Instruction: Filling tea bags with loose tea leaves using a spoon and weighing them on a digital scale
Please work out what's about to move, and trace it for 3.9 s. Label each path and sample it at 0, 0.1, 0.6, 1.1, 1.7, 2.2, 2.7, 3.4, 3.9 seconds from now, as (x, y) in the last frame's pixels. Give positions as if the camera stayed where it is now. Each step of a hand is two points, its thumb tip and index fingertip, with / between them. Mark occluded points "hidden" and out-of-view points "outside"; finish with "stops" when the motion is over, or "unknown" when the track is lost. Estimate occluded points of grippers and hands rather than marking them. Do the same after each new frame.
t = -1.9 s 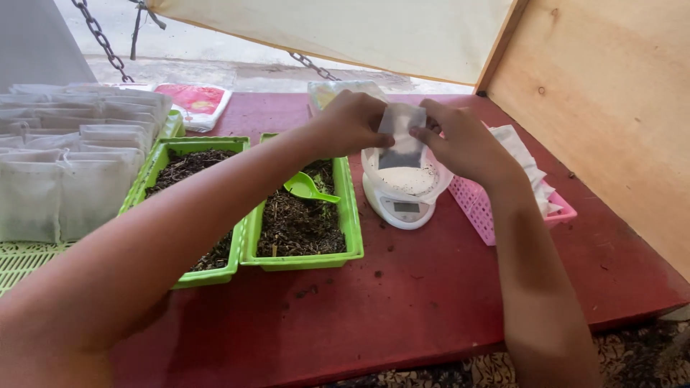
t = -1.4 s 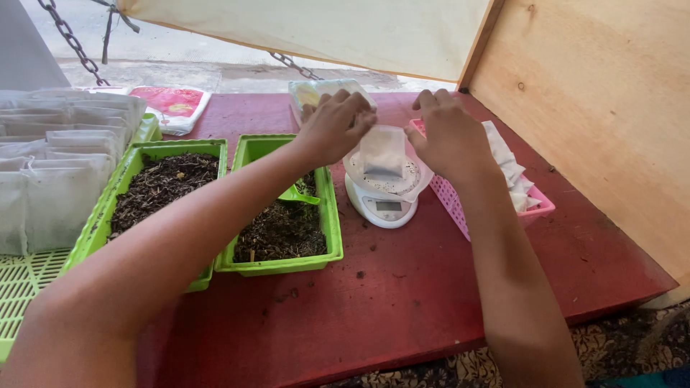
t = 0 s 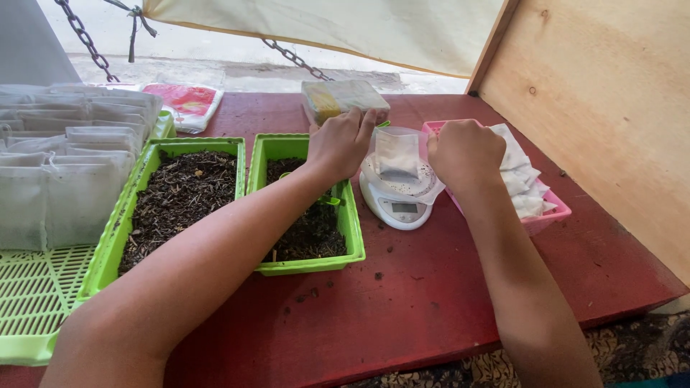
left hand: (377, 109)/(363, 130) (377, 110)/(363, 131) (376, 110)/(364, 131) (375, 108)/(366, 128) (376, 109)/(368, 129) (375, 108)/(366, 127) (377, 108)/(366, 127) (379, 109)/(365, 125) (391, 115)/(375, 144)
right hand: (437, 135)/(450, 147) (436, 135)/(451, 146) (435, 136)/(450, 147) (425, 131)/(447, 137) (424, 133)/(448, 133) (423, 134)/(446, 132) (422, 139)/(444, 136) (418, 140)/(444, 137) (416, 132)/(443, 121)

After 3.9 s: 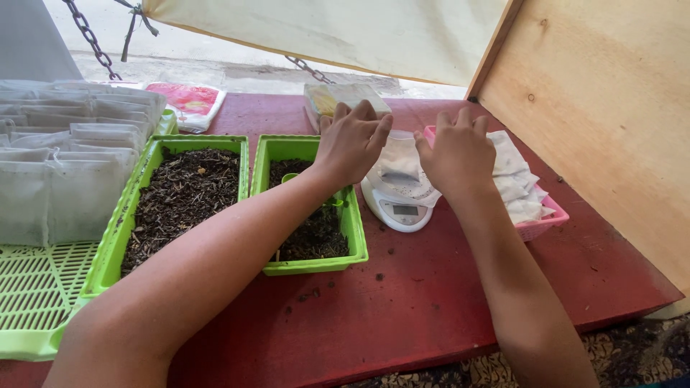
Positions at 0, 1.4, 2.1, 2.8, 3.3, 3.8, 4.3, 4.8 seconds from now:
white filled tea bag: (400, 157) (399, 105) (249, 146) outside outside outside stops
left hand: (394, 117)/(377, 146) (402, 115)/(385, 118) (230, 179)/(226, 152) outside outside outside (248, 118)/(243, 106) (466, 144)/(461, 140)
right hand: (418, 135)/(444, 125) (426, 103)/(426, 102) (269, 195)/(249, 167) outside outside (105, 173)/(74, 139) (469, 130)/(473, 133) (494, 152)/(508, 139)

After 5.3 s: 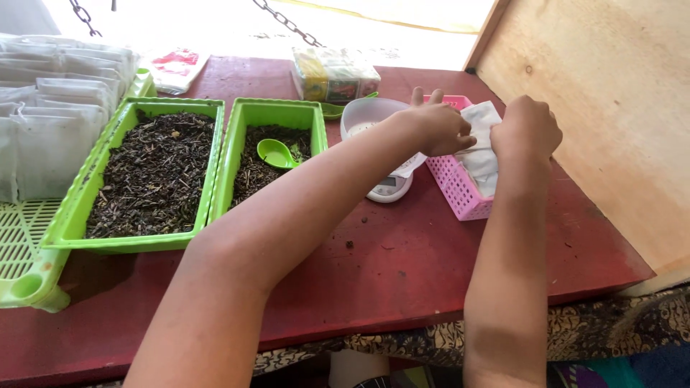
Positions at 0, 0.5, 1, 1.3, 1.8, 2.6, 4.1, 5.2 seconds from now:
white drawstring tea bag: (481, 121) (464, 75) (294, 97) (249, 115) (235, 118) (248, 138) (236, 144) (233, 143)
left hand: (475, 137)/(464, 139) (435, 96)/(429, 67) (254, 90)/(256, 98) (216, 96)/(214, 103) (226, 116)/(207, 111) (231, 124)/(252, 107) (225, 150)/(250, 141) (229, 127)/(229, 131)
right hand: (498, 130)/(506, 119) (501, 73)/(498, 70) (323, 96)/(325, 91) (265, 136)/(286, 104) (259, 146)/(255, 98) (264, 141)/(247, 120) (251, 143)/(244, 140) (267, 140)/(251, 142)

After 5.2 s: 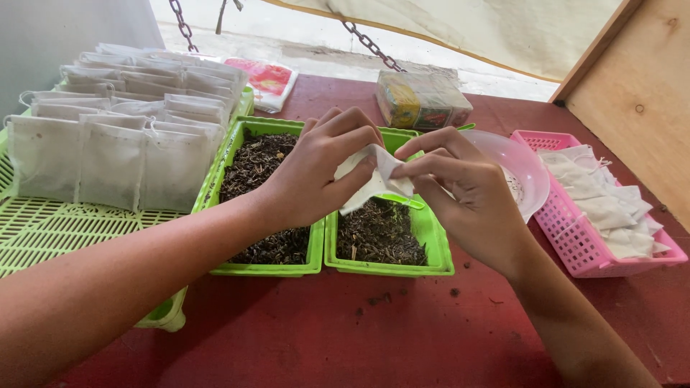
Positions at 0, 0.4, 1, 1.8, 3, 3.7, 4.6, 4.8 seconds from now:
white drawstring tea bag: (372, 176) (380, 175) (390, 154) (370, 166) (336, 120) (350, 134) (362, 149) (362, 150)
green plastic spoon: (399, 199) (399, 199) (399, 199) (399, 199) (376, 171) (381, 169) (386, 167) (389, 161)
left hand: (376, 161)/(372, 163) (389, 216)/(401, 128) (343, 179)/(380, 111) (360, 189)/(378, 139) (356, 132)/(342, 106) (368, 150)/(347, 123) (366, 178)/(369, 125) (370, 180)/(369, 125)
right hand: (409, 177)/(395, 178) (397, 192)/(397, 165) (408, 170)/(408, 157) (404, 183)/(415, 173) (407, 177)/(405, 168) (401, 179)/(407, 175) (419, 167)/(402, 166) (418, 165)/(401, 159)

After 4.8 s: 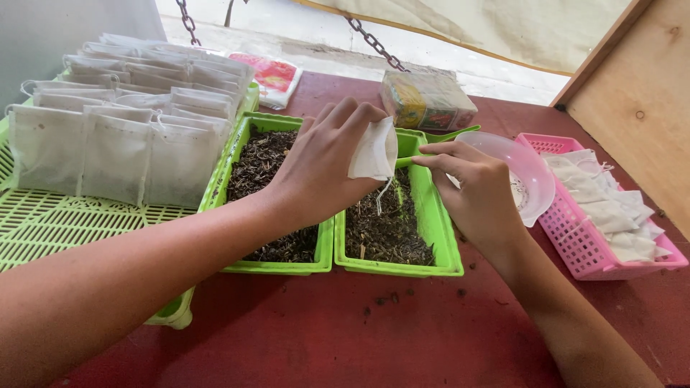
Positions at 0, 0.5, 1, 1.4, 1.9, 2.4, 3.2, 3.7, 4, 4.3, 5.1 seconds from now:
white drawstring tea bag: (374, 150) (377, 155) (381, 161) (379, 165) (376, 163) (375, 162) (374, 165) (375, 175) (376, 177) (374, 181) (374, 190)
green plastic spoon: (404, 162) (410, 148) (419, 171) (421, 189) (419, 211) (431, 196) (432, 189) (439, 189) (441, 188) (446, 182) (426, 179)
left hand: (380, 180)/(382, 125) (389, 190)/(382, 129) (403, 200)/(386, 132) (405, 206)/(388, 136) (399, 188)/(385, 147) (396, 186)/(384, 146) (395, 191)/(385, 148) (385, 207)/(390, 158) (390, 205)/(391, 162) (385, 207)/(388, 167) (394, 216)/(389, 177)
right hand: (428, 166)/(411, 160) (441, 163)/(422, 143) (463, 169)/(434, 151) (460, 174)/(428, 164) (443, 177)/(426, 182) (463, 161)/(444, 169) (463, 155)/(445, 165) (470, 152)/(455, 164) (475, 153)/(457, 163) (489, 149)/(467, 158) (470, 142)/(450, 142)

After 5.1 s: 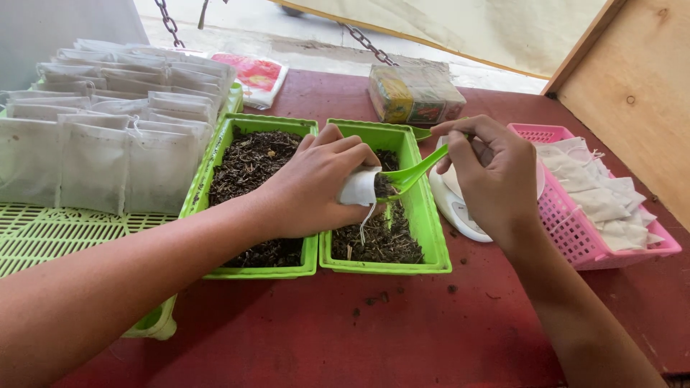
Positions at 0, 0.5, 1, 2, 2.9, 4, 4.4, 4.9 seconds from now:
white drawstring tea bag: (359, 188) (352, 176) (345, 163) (327, 164) (369, 170) (389, 123) (397, 126) (385, 135)
green plastic spoon: (410, 175) (390, 164) (373, 168) (384, 168) hidden (384, 195) stops
left hand: (379, 214)/(374, 174) (371, 196)/(364, 169) (373, 185)/(372, 167) (341, 137)/(366, 156) (376, 145)/(383, 114) (376, 169)/(378, 143) (380, 174)/(375, 160) (377, 166)/(383, 135)
right hand: (453, 135)/(433, 136) (398, 165)/(413, 148) (393, 183)/(405, 187) (406, 179)/(427, 179) (373, 198)/(384, 183) (410, 163)/(401, 150) (402, 166)/(398, 152) (409, 162)/(405, 150)

